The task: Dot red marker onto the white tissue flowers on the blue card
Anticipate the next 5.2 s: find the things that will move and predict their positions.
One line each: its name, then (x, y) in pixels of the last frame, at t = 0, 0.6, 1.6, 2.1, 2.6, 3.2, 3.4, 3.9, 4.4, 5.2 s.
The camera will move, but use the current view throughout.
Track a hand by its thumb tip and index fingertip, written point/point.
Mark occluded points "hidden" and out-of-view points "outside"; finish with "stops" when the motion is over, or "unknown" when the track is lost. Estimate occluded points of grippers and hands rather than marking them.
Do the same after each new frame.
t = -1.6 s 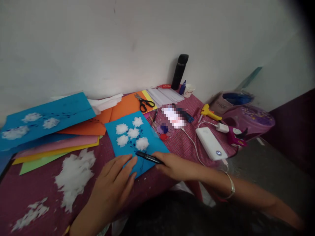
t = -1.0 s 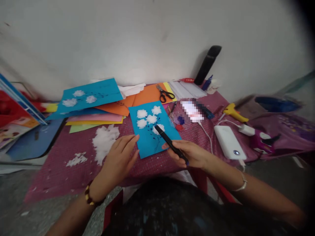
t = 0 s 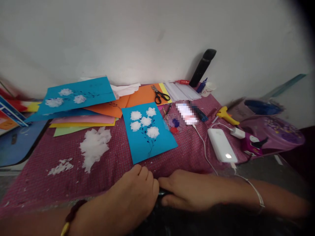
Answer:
black dual-tip marker: (165, 193) (193, 149) (181, 147) (168, 121) (163, 116) (164, 125) (167, 120) (159, 126) (159, 126) (152, 134)
long black marker cap: hidden (106, 159) (121, 152) (122, 140) (121, 139) (127, 136) (145, 134) (148, 143) (143, 139) (140, 143)
small dark blue marker cap: hidden (203, 164) (189, 161) (175, 133) (172, 111) (168, 131) (163, 132) hidden hidden hidden
blue card with five white tissue flowers: (148, 130) (148, 130) (144, 134) (148, 138) stops
left hand: (144, 192)/(148, 194) (118, 155)/(109, 165) (131, 148)/(132, 151) (131, 137)/(122, 145) (129, 137)/(123, 142) (136, 135)/(132, 140) (150, 137)/(150, 136) (154, 144)/(158, 143) (149, 138)/(147, 143) (145, 139)/(146, 125)
right hand: (160, 206)/(161, 197) (182, 144)/(183, 145) (173, 142)/(172, 141) (167, 115)/(165, 110) (158, 118)/(155, 118) (158, 121)/(159, 119) (162, 121)/(162, 118) (159, 128)/(154, 123) (157, 130)/(152, 127) (151, 135)/(149, 131)

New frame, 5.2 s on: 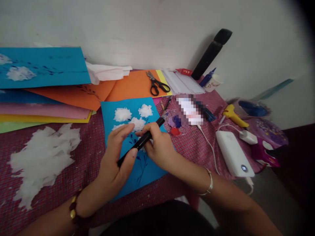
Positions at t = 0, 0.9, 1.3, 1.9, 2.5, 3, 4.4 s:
black dual-tip marker: (145, 138) (190, 117) (188, 113) (187, 112) (188, 115) (185, 116) (160, 137)
small dark blue marker cap: hidden (220, 125) (215, 104) (213, 101) (215, 116) (211, 114) (157, 145)
left hand: (133, 150)/(136, 127) (162, 192)/(165, 179) outside (131, 149)/(123, 155) (110, 135)/(94, 146) (102, 127)/(87, 137) (130, 162)/(129, 145)
right hand: (144, 139)/(141, 134) (173, 110)/(166, 108) (171, 111)/(164, 118) (171, 110)/(165, 117) (168, 114)/(167, 112) (165, 116)/(164, 115) (157, 130)/(153, 130)

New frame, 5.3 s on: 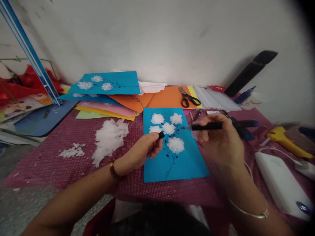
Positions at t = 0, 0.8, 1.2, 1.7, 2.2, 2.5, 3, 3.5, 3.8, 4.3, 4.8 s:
black dual-tip marker: (221, 125) (195, 134) (184, 139) (175, 144) (167, 149) (168, 150) (166, 146) (163, 124) (165, 129) (181, 145) (185, 183)
long black marker cap: (161, 135) (162, 147) (161, 146) (154, 143) (148, 144) (152, 147) (150, 141) (148, 135) (157, 142) hidden hidden
small dark blue marker cap: (253, 123) (216, 124) (206, 134) hidden hidden hidden hidden (178, 112) (174, 114) (192, 133) (201, 176)
left hand: (159, 135)/(160, 148) (170, 150)/(164, 154) (168, 148)/(166, 146) (160, 147)/(157, 150) (151, 126)/(160, 136) (152, 129)/(161, 136) (158, 143)/(160, 142) (155, 129)/(156, 129) (163, 140)/(162, 140) (186, 158)/(182, 157) (184, 193)/(179, 188)
right hand: (217, 119)/(205, 119) (197, 126)/(188, 132) (182, 136)/(175, 138) (182, 143)/(176, 141) (170, 153)/(164, 147) (169, 153)/(163, 149) (174, 152)/(167, 136) (214, 117)/(195, 116) (214, 115)/(187, 113) (185, 144)/(177, 141) (193, 181)/(186, 176)

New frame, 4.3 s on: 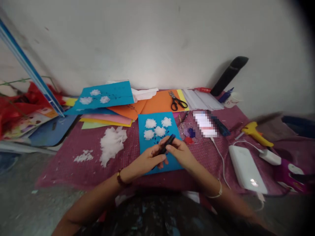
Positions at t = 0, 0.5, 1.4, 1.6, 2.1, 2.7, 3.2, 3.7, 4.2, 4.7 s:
black dual-tip marker: (165, 147) (168, 173) (155, 181) (155, 188) (129, 184) (124, 175) (164, 180) (183, 160) (176, 158) (182, 139)
long black marker cap: hidden hidden hidden hidden hidden (138, 175) (183, 196) (200, 175) (191, 173) (194, 147)
small dark blue marker cap: (173, 137) (179, 167) (197, 161) (194, 160) (176, 124) (165, 102) stops
left hand: (168, 156)/(168, 155) (168, 180)/(166, 177) (161, 183)/(156, 188) (164, 184)/(154, 193) (128, 172)/(138, 182) (115, 163)/(129, 171) (161, 165)/(166, 175) (173, 186)/(179, 179) (176, 171)/(177, 182) (173, 166)/(178, 168)
right hand: (166, 146)/(162, 144) (172, 171)/(170, 168) (200, 157)/(197, 160) (196, 158)/(193, 157) (175, 112)/(174, 110) (168, 104)/(166, 100) (168, 202)/(160, 175) (184, 170)/(178, 159) (178, 172)/(171, 157) (183, 149)/(178, 137)

